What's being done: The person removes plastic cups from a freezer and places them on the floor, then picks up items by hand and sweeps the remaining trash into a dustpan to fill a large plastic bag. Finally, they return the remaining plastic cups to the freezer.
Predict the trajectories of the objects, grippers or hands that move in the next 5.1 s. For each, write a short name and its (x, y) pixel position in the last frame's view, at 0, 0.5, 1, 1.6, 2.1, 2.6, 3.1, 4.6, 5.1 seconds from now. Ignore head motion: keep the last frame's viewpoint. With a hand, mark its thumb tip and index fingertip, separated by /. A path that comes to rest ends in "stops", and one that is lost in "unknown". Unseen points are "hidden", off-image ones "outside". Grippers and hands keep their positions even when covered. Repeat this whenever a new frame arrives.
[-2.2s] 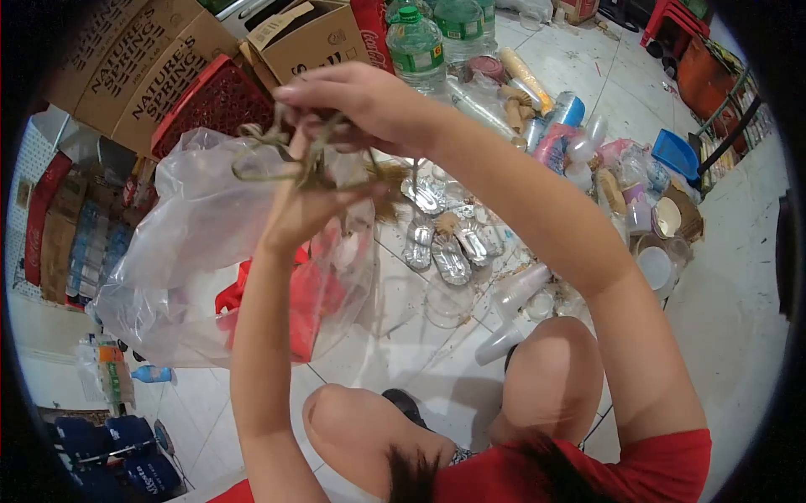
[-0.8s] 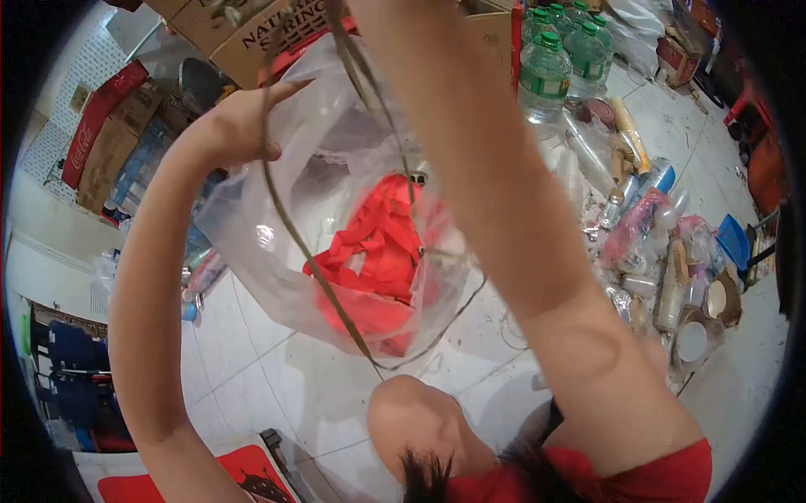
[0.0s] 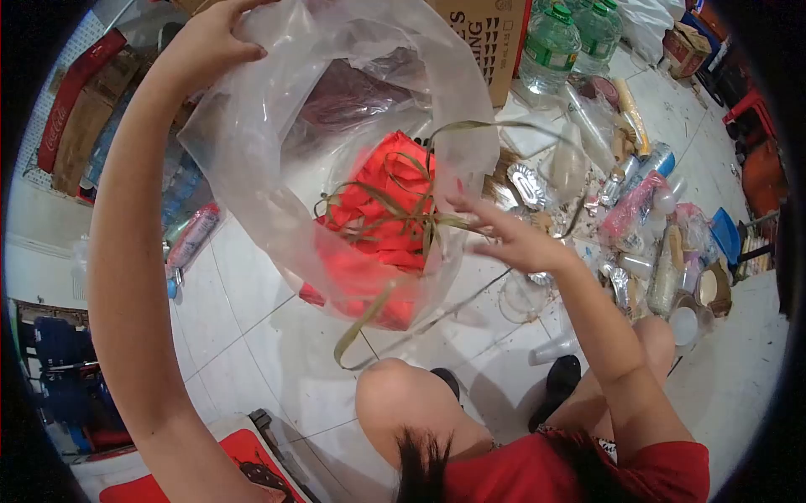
olive green strap: (409, 216) (439, 224) (469, 259) (383, 232) (441, 174) (402, 205) (445, 258) stops
large clear plastic bag: (346, 170) (348, 178) (348, 178) (348, 178) (360, 179) (385, 237) (407, 238) (427, 248) (425, 243)
left hand: (254, 54)/(283, 0) (334, 374)/(303, 345) (325, 202)/(298, 161) (319, 186)/(350, 166) (241, 110)/(256, 93) (317, 292)/(295, 272) (345, 188)/(360, 178) (413, 162)/(396, 155) (327, 164)/(321, 165)
right hand: (466, 259)/(447, 214) (477, 208)/(542, 150) (497, 198)/(477, 160) (370, 200)/(380, 191) (486, 207)/(486, 199) (437, 173)/(404, 166) (473, 217)/(452, 196) (454, 162)/(464, 145) (495, 219)/(503, 216)

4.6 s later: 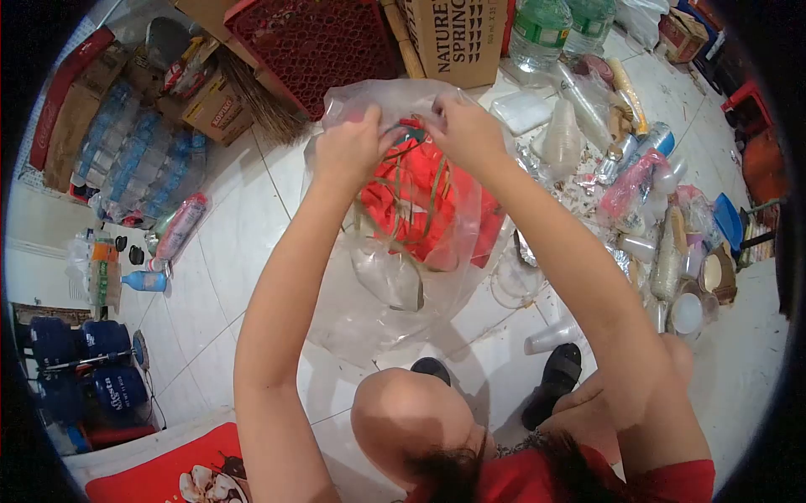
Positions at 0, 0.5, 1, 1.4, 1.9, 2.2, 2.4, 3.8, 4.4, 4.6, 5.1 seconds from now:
large clear plastic bag: (403, 220) (403, 213) (404, 218) (419, 227) (351, 205) (360, 212) (412, 232) (402, 226) stops
clear plastic cup: (550, 338) (550, 338) (550, 338) (550, 338) (550, 338) (550, 338) (550, 338) (550, 338) (561, 158) (480, 202) (480, 202)
clear plastic cup: (589, 289) (589, 289) (589, 289) (589, 289) (589, 289) (589, 289) (589, 289) hidden (473, 122) (375, 279) (375, 279)
left hand: (384, 125)/(366, 120) (298, 136)/(293, 138) (218, 180)/(210, 185) (332, 184)/(340, 165) (195, 127)/(194, 128) (205, 184)/(185, 163) (352, 264)/(352, 231) (311, 272)/(326, 218) (312, 256)/(315, 212) (297, 258)/(299, 212) (303, 270)/(304, 218)
right hand: (430, 123)/(440, 106) (479, 186)/(487, 183) (540, 162)/(546, 165) (527, 167)/(504, 158) (445, 22)/(432, 13) (405, 42)/(391, 20) (524, 172)/(494, 144) (558, 300)/(543, 272) (549, 191)/(554, 142) (539, 194)/(536, 168) (542, 231)/(551, 198)

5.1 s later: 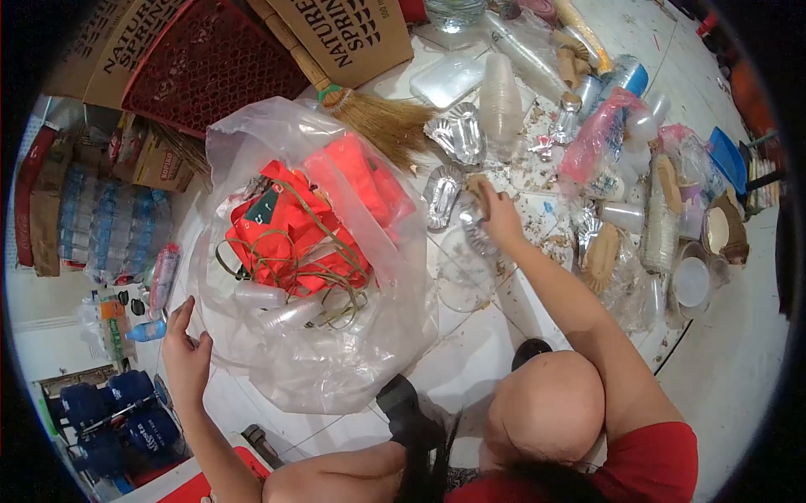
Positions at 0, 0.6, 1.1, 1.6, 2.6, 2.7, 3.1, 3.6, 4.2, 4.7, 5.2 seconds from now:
clear sleeve of plastic cups: (662, 220) (662, 220) (662, 220) (662, 220) (662, 220) (662, 220) (653, 209) (537, 181) (470, 194) (457, 185) (433, 164)
blue sleeve of plastic cups: (623, 79) (623, 79) (623, 79) (623, 79) (623, 79) (623, 79) (623, 79) (623, 79) (623, 79) (620, 97) (622, 119)
pink plastic wrapper: (598, 138) (598, 138) (598, 138) (598, 138) (598, 138) (598, 138) (598, 138) (598, 138) (595, 148) (550, 220) (550, 220)
oval foil tray: (476, 229) (343, 311) (343, 311) (343, 311) hidden hidden hidden hidden hidden hidden hidden
brown paper tray: (480, 191) (287, 297) stops
left hand: (201, 341)/(189, 297) (210, 321)/(202, 284) (485, 298)/(491, 256) (511, 303)/(499, 238) (425, 215)/(425, 210) (455, 213)/(463, 216) (544, 268)/(541, 222) (551, 255)/(521, 216) (500, 241)/(472, 218) (493, 243)/(456, 211) (474, 225)/(441, 193)
right hand: (485, 221)/(489, 179) (347, 261)/(328, 177) (504, 218)/(523, 172) (522, 217)/(527, 180) (654, 243)/(662, 233) (664, 253)/(676, 245) (644, 240)/(667, 227) (590, 273)/(575, 224) (576, 169)/(577, 153) (583, 116)/(605, 99) (607, 129)/(614, 127)

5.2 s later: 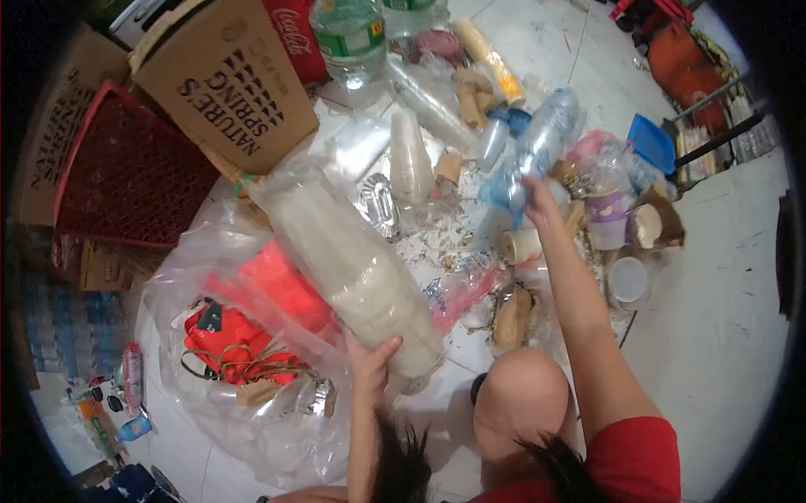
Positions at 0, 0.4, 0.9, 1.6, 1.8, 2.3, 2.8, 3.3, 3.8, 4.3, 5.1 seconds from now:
clear sleeve of plastic cups: (353, 277) (216, 200) hidden hidden hidden hidden hidden hidden hidden hidden hidden
blue sleeve of plastic cups: (535, 151) (549, 120) hidden hidden hidden hidden hidden hidden hidden hidden hidden
left hand: (398, 340)/(365, 305) (122, 365)/(187, 267) unknown
right hand: (519, 178)/(527, 168) (598, 363)/(592, 247) unknown

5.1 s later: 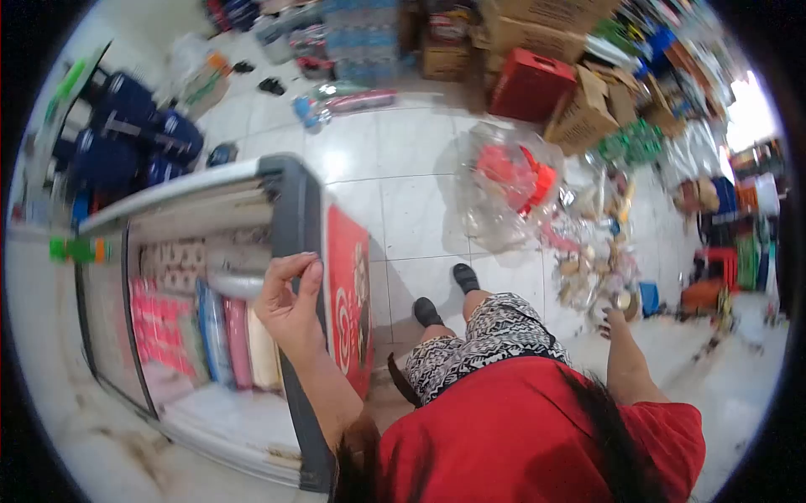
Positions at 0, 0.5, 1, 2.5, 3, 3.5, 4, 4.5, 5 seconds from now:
left hand: (310, 265)/(302, 256) (601, 187)/(593, 165) (648, 205)/(641, 201) (642, 241)/(636, 240) (620, 217)/(618, 210) (618, 226)/(616, 213) (618, 227)/(613, 219) (588, 153)/(585, 148) (559, 125)/(556, 123)
right hand: (598, 302)/(598, 303) (621, 331)/(617, 332) (627, 341)/(625, 343) (662, 295)/(658, 295) (649, 271)/(646, 271) (635, 276)/(632, 276) (637, 271)/(634, 272) (612, 129)/(617, 119) (587, 111)/(587, 94)

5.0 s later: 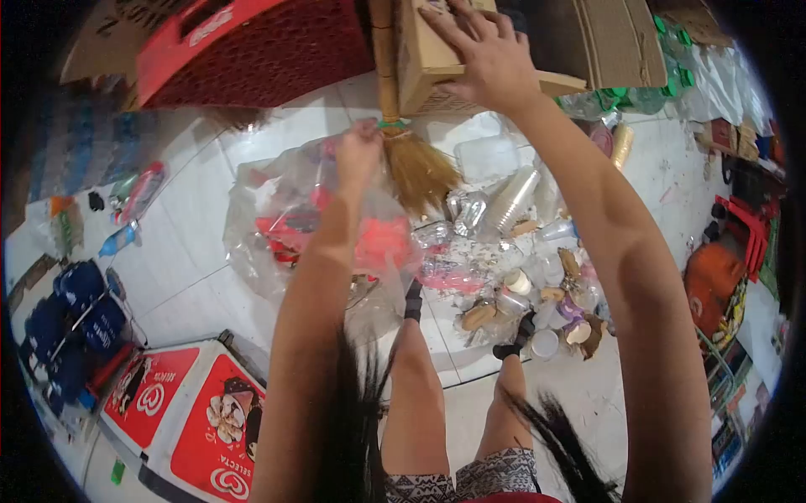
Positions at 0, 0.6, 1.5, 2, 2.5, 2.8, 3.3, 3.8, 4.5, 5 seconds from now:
straw broom: (394, 128) (395, 129) (411, 165) (502, 257) (465, 322) (507, 324) (450, 367) (502, 371) (522, 386) (530, 362)
open Nature's Spring cardboard box: (491, 50) (490, 60) (454, 53) stops
left hand: (378, 134)/(375, 122) (421, 37)/(417, 31) (421, 225)/(403, 208) (422, 364)/(423, 334) (397, 463)/(393, 451) (408, 471)/(402, 457) (388, 460)/(384, 447) (389, 457)/(386, 442) (542, 453)/(553, 447) (563, 400)/(567, 389)
right hand: (457, 76)/(435, 8) (458, 71)/(448, 8) (515, 244)/(533, 193) (528, 379)/(524, 360) (492, 463)/(499, 442) (507, 426)/(513, 409) (482, 464)/(488, 449) (496, 494)/(507, 478) (590, 471)/(587, 456) (672, 373)/(684, 379)

